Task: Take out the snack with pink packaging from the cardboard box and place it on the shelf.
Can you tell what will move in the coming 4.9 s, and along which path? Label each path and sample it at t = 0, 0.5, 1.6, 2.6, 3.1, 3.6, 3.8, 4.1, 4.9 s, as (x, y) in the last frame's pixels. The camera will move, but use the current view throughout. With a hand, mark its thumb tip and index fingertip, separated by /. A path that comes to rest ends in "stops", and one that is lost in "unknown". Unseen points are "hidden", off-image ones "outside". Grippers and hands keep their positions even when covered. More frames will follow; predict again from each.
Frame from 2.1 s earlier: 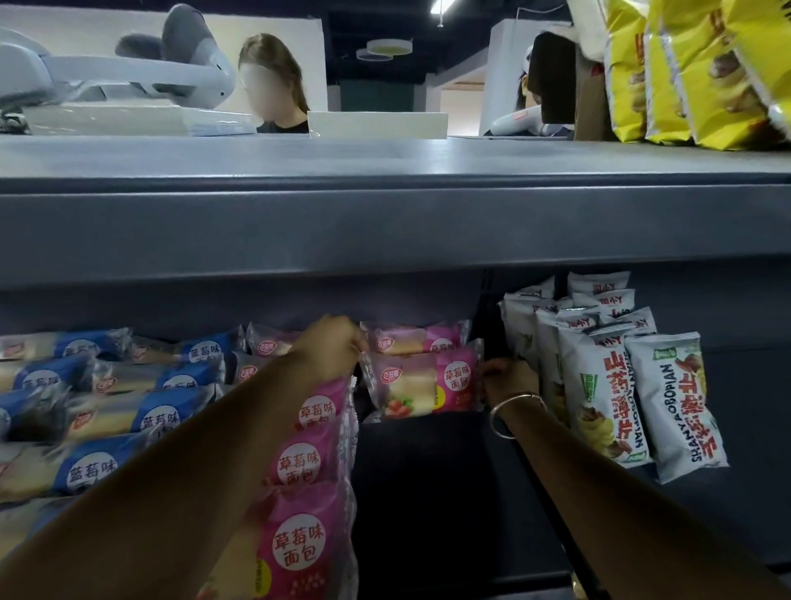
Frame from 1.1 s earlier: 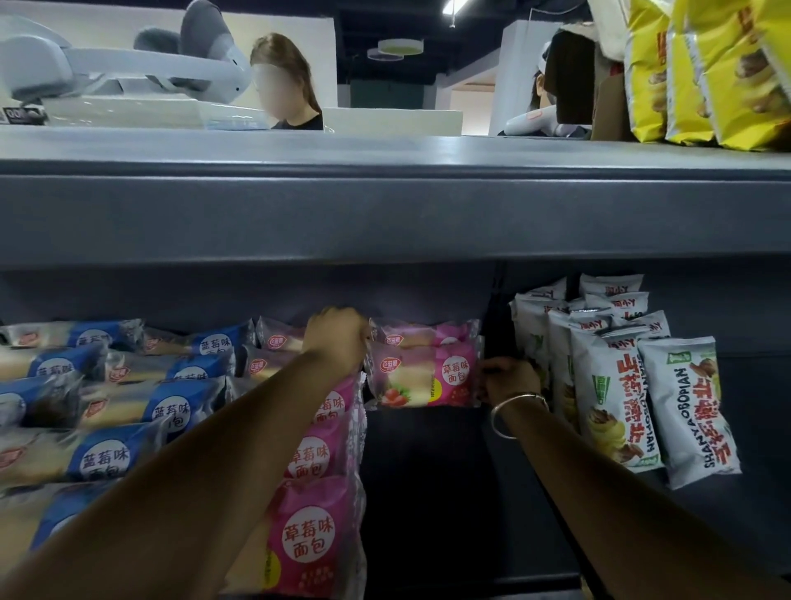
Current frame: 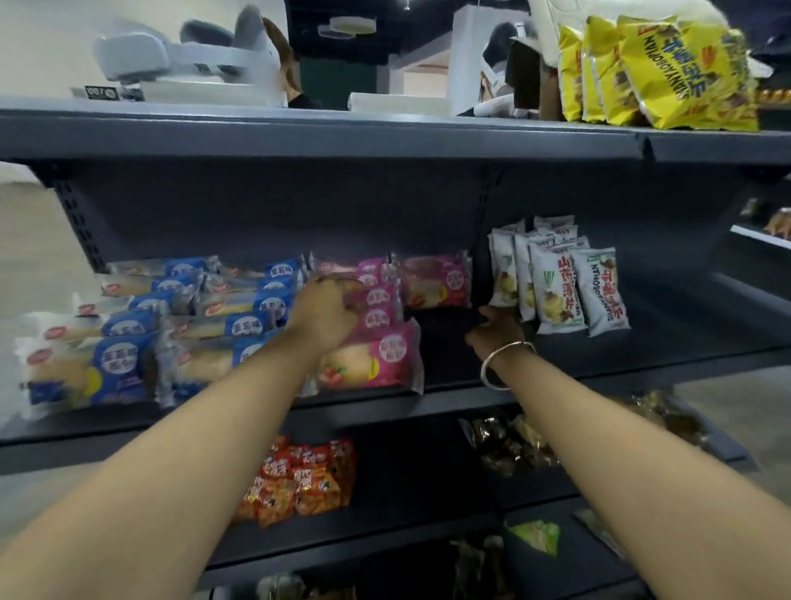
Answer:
pink strawberry bread packet: hidden outside outside outside outside (240, 546) (256, 495) (330, 427) (473, 277)
left hand: (343, 309)/(363, 285) (243, 492)/(265, 470) outside outside outside (135, 537)/(165, 527) (135, 496)/(166, 467) (237, 390)/(244, 391) (417, 250)/(424, 241)
right hand: (471, 331)/(476, 309) (402, 508)/(395, 527) outside outside outside (284, 552)/(292, 513) (302, 505)/(309, 457) (383, 436)/(386, 414) (533, 279)/(533, 283)

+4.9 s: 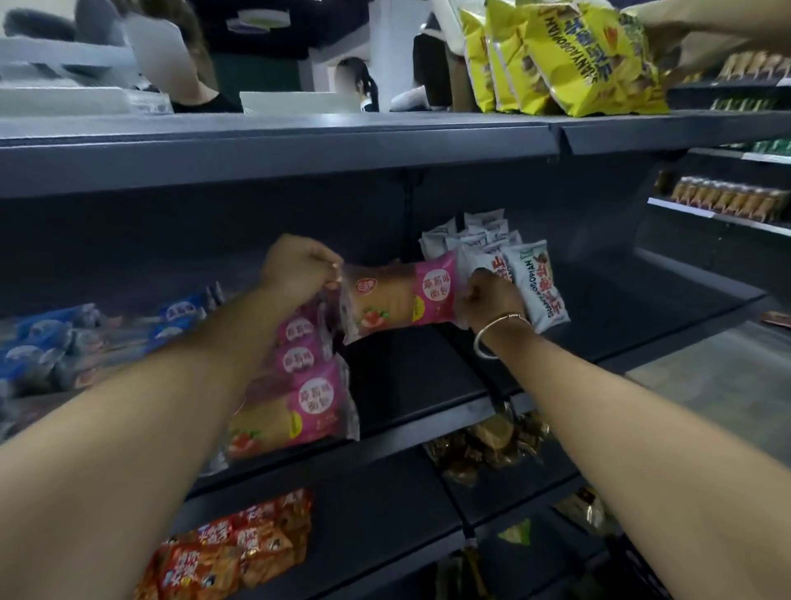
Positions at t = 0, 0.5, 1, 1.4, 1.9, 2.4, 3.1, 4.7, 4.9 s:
pink strawberry bread packet: (400, 297) (387, 307) (382, 318) (377, 321) (378, 321) (379, 314) stops
left hand: (332, 274)/(341, 262) (327, 288)/(339, 284) (323, 297)/(338, 296) (316, 302)/(324, 299) (319, 304)/(325, 288) (287, 328)/(295, 275) outside unknown
right hand: (465, 291)/(466, 294) (441, 299)/(441, 288) (432, 314)/(424, 312) (430, 312)/(421, 316) (429, 317)/(428, 305) (423, 346)/(426, 318) outside outside outside

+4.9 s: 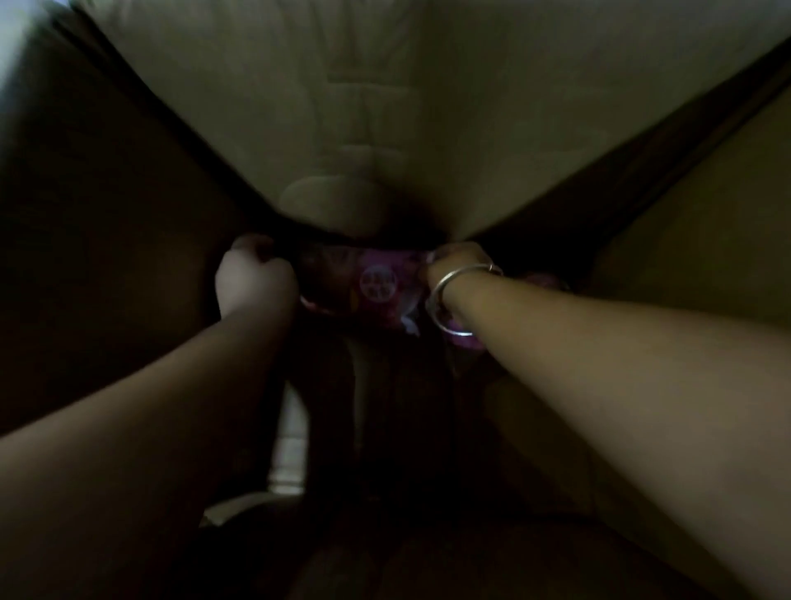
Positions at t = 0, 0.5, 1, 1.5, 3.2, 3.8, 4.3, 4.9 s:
right hand: (419, 265)/(422, 259) outside unknown

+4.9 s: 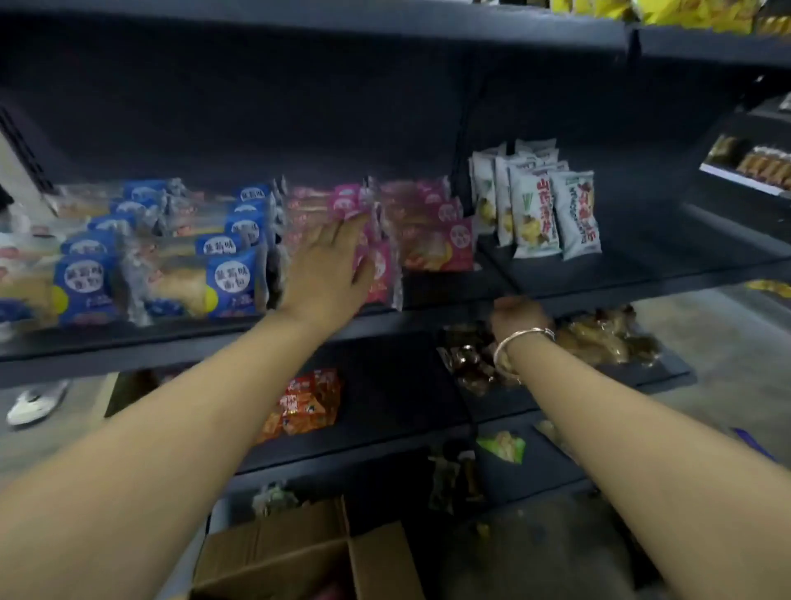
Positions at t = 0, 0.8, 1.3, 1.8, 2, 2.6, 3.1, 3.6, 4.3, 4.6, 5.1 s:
pink strawberry bread packet: (329, 593) (329, 593) (329, 593) (329, 593) outside outside outside outside (122, 439) (220, 369) (291, 296)
left hand: (371, 249)/(363, 204) outside/(216, 593) outside outside outside outside outside outside (14, 442)/outside (116, 377)/(113, 396) (188, 273)/(166, 291)
right hand: (502, 313)/(488, 316) outside outside outside outside/(348, 580) outside outside (298, 582)/(295, 574) (262, 425)/(252, 389) (276, 382)/(281, 359) (377, 344)/(353, 313)

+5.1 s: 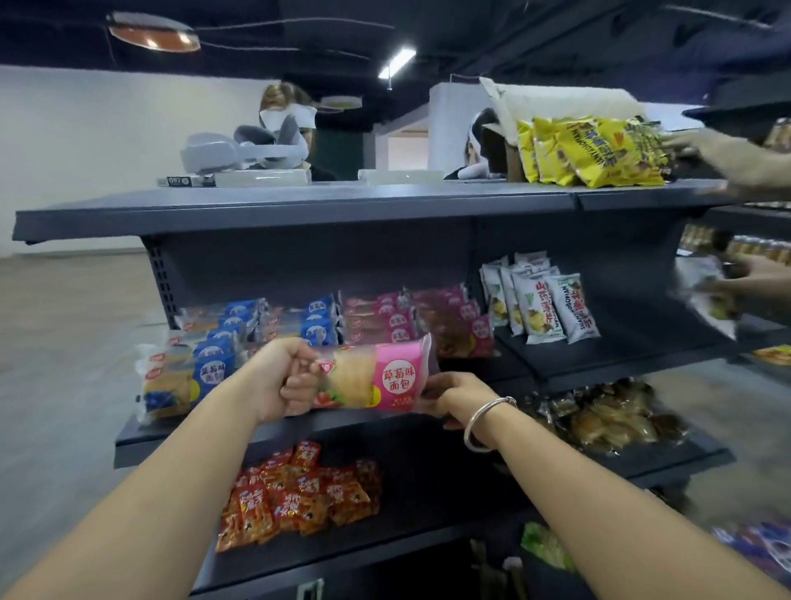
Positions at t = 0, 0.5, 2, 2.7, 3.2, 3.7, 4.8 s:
pink strawberry bread packet: (373, 376) (467, 347) (476, 359) stops
left hand: (317, 362)/(311, 372) (423, 341)/(425, 359) (429, 328)/(430, 331) (429, 330)/(429, 334) (430, 332)/(429, 339) (429, 334)/(431, 338) (443, 327)/(438, 338)
right hand: (432, 409)/(412, 388) (519, 371)/(520, 360) (517, 363)/(518, 373) (519, 359)/(516, 367) (516, 358)/(517, 364) (518, 355)/(518, 364) (519, 362)/(519, 366)

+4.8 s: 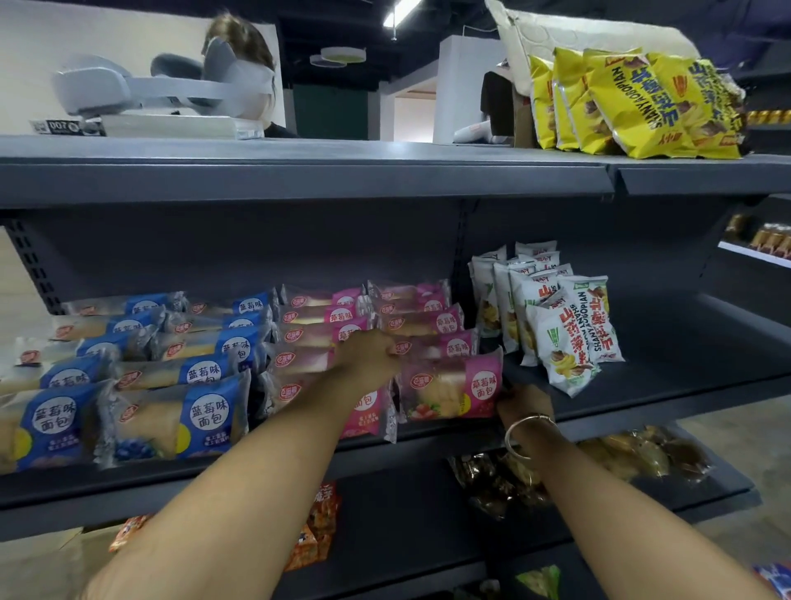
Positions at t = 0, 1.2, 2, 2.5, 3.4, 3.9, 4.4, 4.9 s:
left hand: (405, 354)/(397, 368) (281, 296)/(294, 291) outside outside/(40, 375) (22, 356)/(66, 367) (1, 346)/outside (213, 356)/(209, 312) (302, 466)/(330, 397)
right hand: (509, 397)/(509, 399) (392, 337)/(384, 339) (83, 422)/(90, 400) (164, 488)/(176, 391) (203, 458)/(186, 389) (188, 456)/(166, 373) (277, 426)/(279, 356) (459, 472)/(436, 380)

